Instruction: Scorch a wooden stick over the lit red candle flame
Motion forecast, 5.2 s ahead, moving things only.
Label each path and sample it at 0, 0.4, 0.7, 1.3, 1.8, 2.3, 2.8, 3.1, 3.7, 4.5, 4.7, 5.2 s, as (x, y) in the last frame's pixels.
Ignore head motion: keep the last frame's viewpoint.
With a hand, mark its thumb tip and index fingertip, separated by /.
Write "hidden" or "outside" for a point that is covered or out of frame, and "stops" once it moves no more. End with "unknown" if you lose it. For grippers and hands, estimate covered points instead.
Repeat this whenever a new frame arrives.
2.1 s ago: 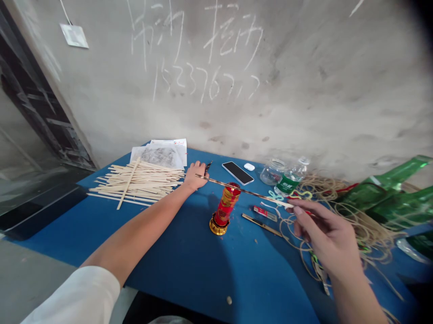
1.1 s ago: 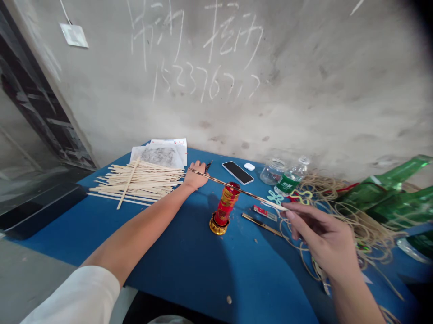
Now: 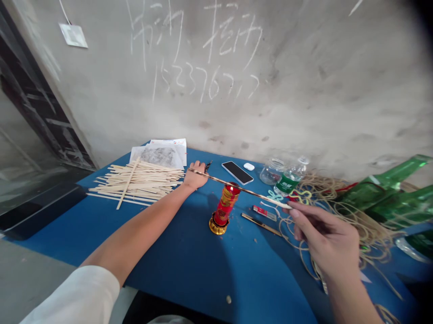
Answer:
partly scorched wooden stick: (241, 190) (234, 189) (237, 189) (233, 187) (233, 183) (232, 182) (232, 182) (232, 182) (232, 182) (232, 183) (231, 183) (231, 187)
right hand: (290, 211)/(288, 204) (282, 214)/(278, 206) (280, 214)/(277, 209) (275, 216)/(275, 213) (272, 217)/(272, 215) (273, 217)/(270, 214) (273, 217)/(270, 216) (273, 216)/(269, 215) (273, 216)/(269, 216) (270, 219)/(268, 216) (270, 217)/(270, 215) (277, 213)/(278, 211)

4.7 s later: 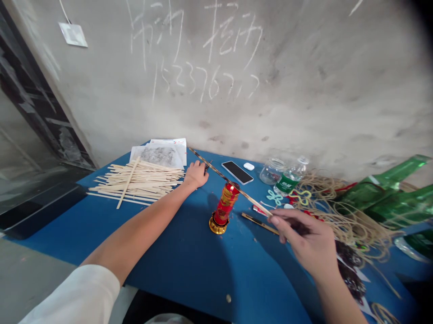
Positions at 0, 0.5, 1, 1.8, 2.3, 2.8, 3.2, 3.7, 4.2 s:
right hand: (270, 216)/(270, 214) (277, 212)/(278, 210) (270, 215)/(273, 214) (265, 217)/(268, 215) (261, 218)/(263, 217) (261, 216)/(260, 212) stops

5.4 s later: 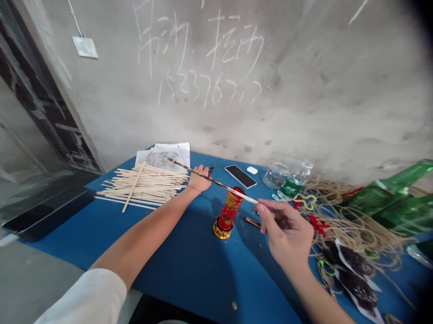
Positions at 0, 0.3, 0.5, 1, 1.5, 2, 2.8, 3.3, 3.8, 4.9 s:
partly scorched wooden stick: (214, 181) (219, 185) (224, 186) (233, 190) (231, 188) (231, 189) (229, 186) (228, 185) (229, 185) hidden
left hand: (208, 176)/(207, 173) (211, 174)/(209, 172) (210, 163)/(209, 169) (195, 185)/(199, 180) (193, 181)/(197, 177) (194, 179)/(198, 176) (205, 165)/(199, 170) (203, 165)/(200, 168) (204, 163)/(203, 166) unknown
right hand: (258, 205)/(257, 202) (266, 204)/(265, 201) (272, 202)/(271, 200) (275, 202)/(275, 200) (269, 205)/(269, 202) (268, 207)/(269, 203) (270, 209)/(262, 207) (272, 209)/(261, 207) (262, 210)/(260, 207) unknown

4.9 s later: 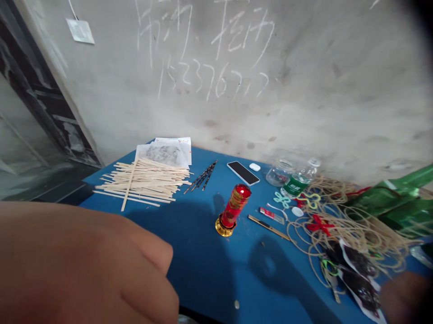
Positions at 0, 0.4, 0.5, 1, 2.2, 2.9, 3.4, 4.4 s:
partly scorched wooden stick: hidden (270, 219) (275, 203) (248, 191) (247, 190) (239, 187) (239, 187) (225, 176)

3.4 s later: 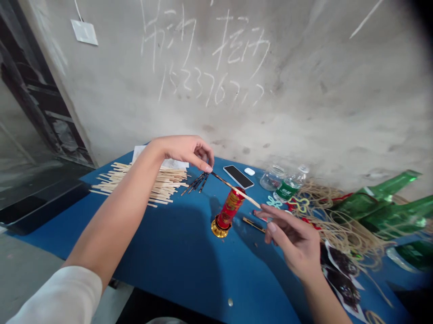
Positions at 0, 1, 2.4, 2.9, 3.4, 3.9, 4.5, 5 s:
partly scorched wooden stick: (235, 189) (223, 179) (220, 176) (224, 178) (226, 181) (232, 179) stops
left hand: (210, 174)/(210, 171) (216, 149)/(214, 150) (215, 142)/(213, 144) (217, 143)/(216, 146) (219, 149)/(217, 152) (220, 154)/(218, 156) (220, 156)/(216, 158) (219, 157)/(214, 161)
right hand: (266, 222)/(262, 206) (257, 235)/(256, 203) (253, 247)/(252, 201) (265, 242)/(257, 204) (268, 239)/(260, 207) (270, 234)/(267, 201) (268, 229)/(268, 197) (270, 230)/(270, 198)

